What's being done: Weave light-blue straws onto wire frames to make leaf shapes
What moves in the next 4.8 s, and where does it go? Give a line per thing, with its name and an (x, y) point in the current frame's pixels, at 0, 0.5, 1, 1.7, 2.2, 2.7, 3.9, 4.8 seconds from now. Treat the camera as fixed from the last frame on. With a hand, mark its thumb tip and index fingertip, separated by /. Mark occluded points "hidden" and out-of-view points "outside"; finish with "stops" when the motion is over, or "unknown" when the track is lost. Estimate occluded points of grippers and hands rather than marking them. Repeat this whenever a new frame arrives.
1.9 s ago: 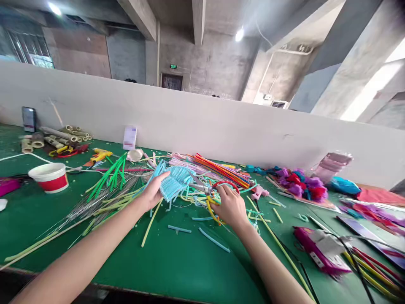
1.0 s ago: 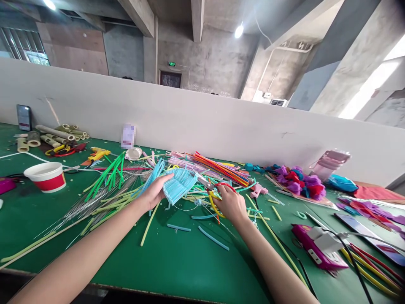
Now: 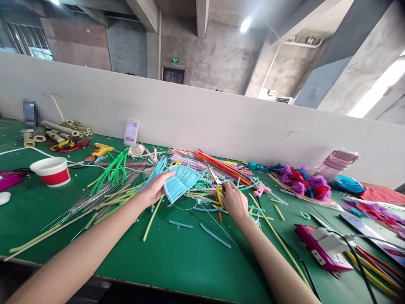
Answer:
light-blue woven leaf on wire frame: (182, 183) (185, 193) (185, 193) (186, 193) (186, 194) (170, 228) (180, 218) (183, 217)
scissors with red and yellow handles: (220, 189) (230, 195) stops
left hand: (178, 173)/(179, 174) (183, 175)/(186, 178) (181, 172)/(186, 177) (182, 172)/(187, 178) (182, 178)/(186, 177) (189, 210)/(190, 205) unknown
right hand: (216, 188)/(222, 190) (217, 182)/(210, 194) (213, 183)/(212, 199) (209, 187)/(212, 202) (207, 190)/(208, 197) (192, 204)/(196, 211) (193, 197)/(195, 195) (193, 194)/(194, 192)

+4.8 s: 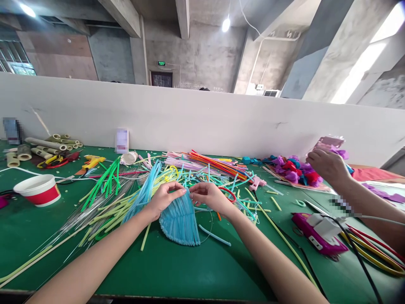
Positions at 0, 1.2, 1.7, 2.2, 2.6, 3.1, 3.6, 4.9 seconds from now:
light-blue woven leaf on wire frame: (180, 220) (180, 223) (179, 223) (179, 222) (179, 220) (180, 219) (179, 219) (181, 185)
left hand: (187, 189)/(185, 192) (190, 195)/(188, 196) (189, 195)/(188, 197) (189, 194)/(187, 196) (188, 192)/(186, 194) (186, 191)/(184, 194) (186, 190)/(185, 192) (181, 182)/(175, 173)
right hand: (188, 196)/(189, 194) (185, 184)/(190, 195) (185, 190)/(188, 196) (183, 193)/(188, 195) (182, 193)/(186, 193) (184, 189)/(190, 193) (185, 189)/(190, 191) (204, 176)/(200, 177)

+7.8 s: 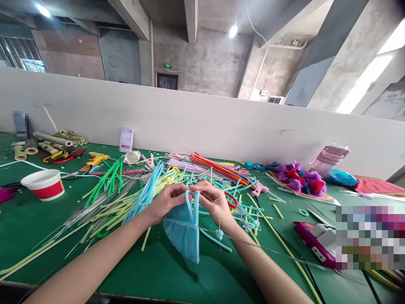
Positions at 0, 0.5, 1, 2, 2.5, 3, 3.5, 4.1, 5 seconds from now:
light-blue woven leaf on wire frame: (184, 225) (178, 236) (178, 239) (180, 235) (186, 220) (189, 209) (186, 222) (184, 221) (170, 212)
left hand: (192, 195)/(191, 197) (195, 209)/(195, 210) (196, 215)/(198, 213) (197, 209)/(195, 212) (191, 196)/(190, 198) (187, 190)/(186, 190) (190, 195)/(190, 200) (187, 193)/(185, 198) (191, 193)/(191, 197)
right hand: (195, 194)/(191, 188) (194, 205)/(194, 204) (195, 207)/(198, 212) (191, 200)/(192, 206) (191, 194)/(191, 196) unknown

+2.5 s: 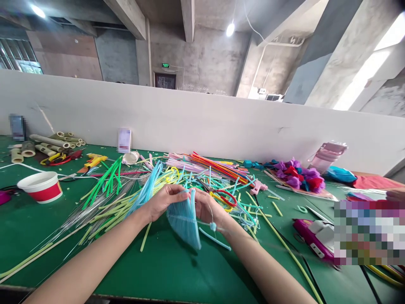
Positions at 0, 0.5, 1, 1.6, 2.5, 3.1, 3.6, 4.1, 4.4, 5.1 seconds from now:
light-blue woven leaf on wire frame: (184, 220) (187, 209) (184, 222) (182, 221) (168, 212) (162, 201) (167, 201) (183, 204) (183, 202) (183, 199)
left hand: (189, 195)/(188, 197) (185, 189)/(184, 189) (188, 195)/(188, 199) (185, 193)/(183, 198) (189, 193)/(189, 196) (180, 193)/(187, 193) (179, 191)/(190, 190) (169, 173)/(188, 182) (183, 192)/(183, 184) (181, 187)/(182, 180)

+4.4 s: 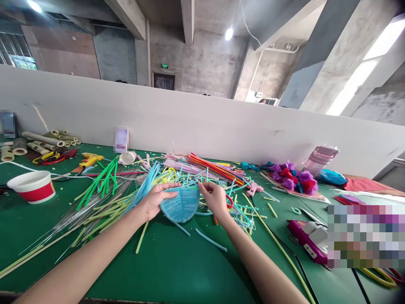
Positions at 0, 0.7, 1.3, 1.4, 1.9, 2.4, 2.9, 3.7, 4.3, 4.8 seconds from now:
light-blue woven leaf on wire frame: (180, 203) (180, 200) (180, 199) (180, 199) (181, 198) (184, 210) (181, 210) (179, 208) (176, 210) (174, 210)
left hand: (180, 193)/(181, 185) (178, 188)/(179, 181) (178, 188)/(179, 180) (178, 188)/(179, 180) (180, 189)/(183, 180) (164, 174)/(191, 184) (165, 175)/(190, 185) (171, 193)/(184, 181) (169, 188)/(180, 178) (169, 187)/(179, 178)
right hand: (199, 183)/(200, 190) (201, 181)/(199, 187) (198, 185)/(197, 183) (197, 187)/(198, 184) (200, 184)/(202, 185) (197, 187)/(201, 188) (194, 189)/(200, 191) (198, 183)/(194, 189) (197, 187)/(194, 189) (195, 191)/(193, 194)

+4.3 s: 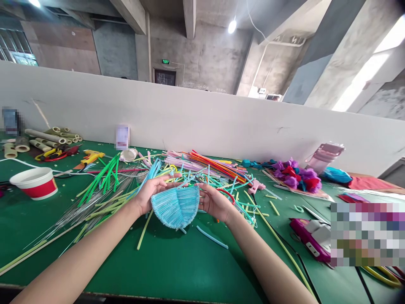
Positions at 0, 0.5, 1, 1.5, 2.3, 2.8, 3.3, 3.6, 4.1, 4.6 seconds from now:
light-blue woven leaf on wire frame: (177, 207) (175, 208) (175, 206) (179, 194) (180, 195) (179, 197) (180, 197) (179, 195) (178, 194) (184, 196)
left hand: (170, 185)/(181, 176) (169, 184)/(180, 175) (171, 178)/(180, 174) (177, 181)/(177, 180) (179, 180)/(179, 179) (179, 182)/(180, 182) (178, 181)/(178, 181) (178, 181)/(177, 179) (177, 178)/(175, 177) (183, 189)/(188, 180)

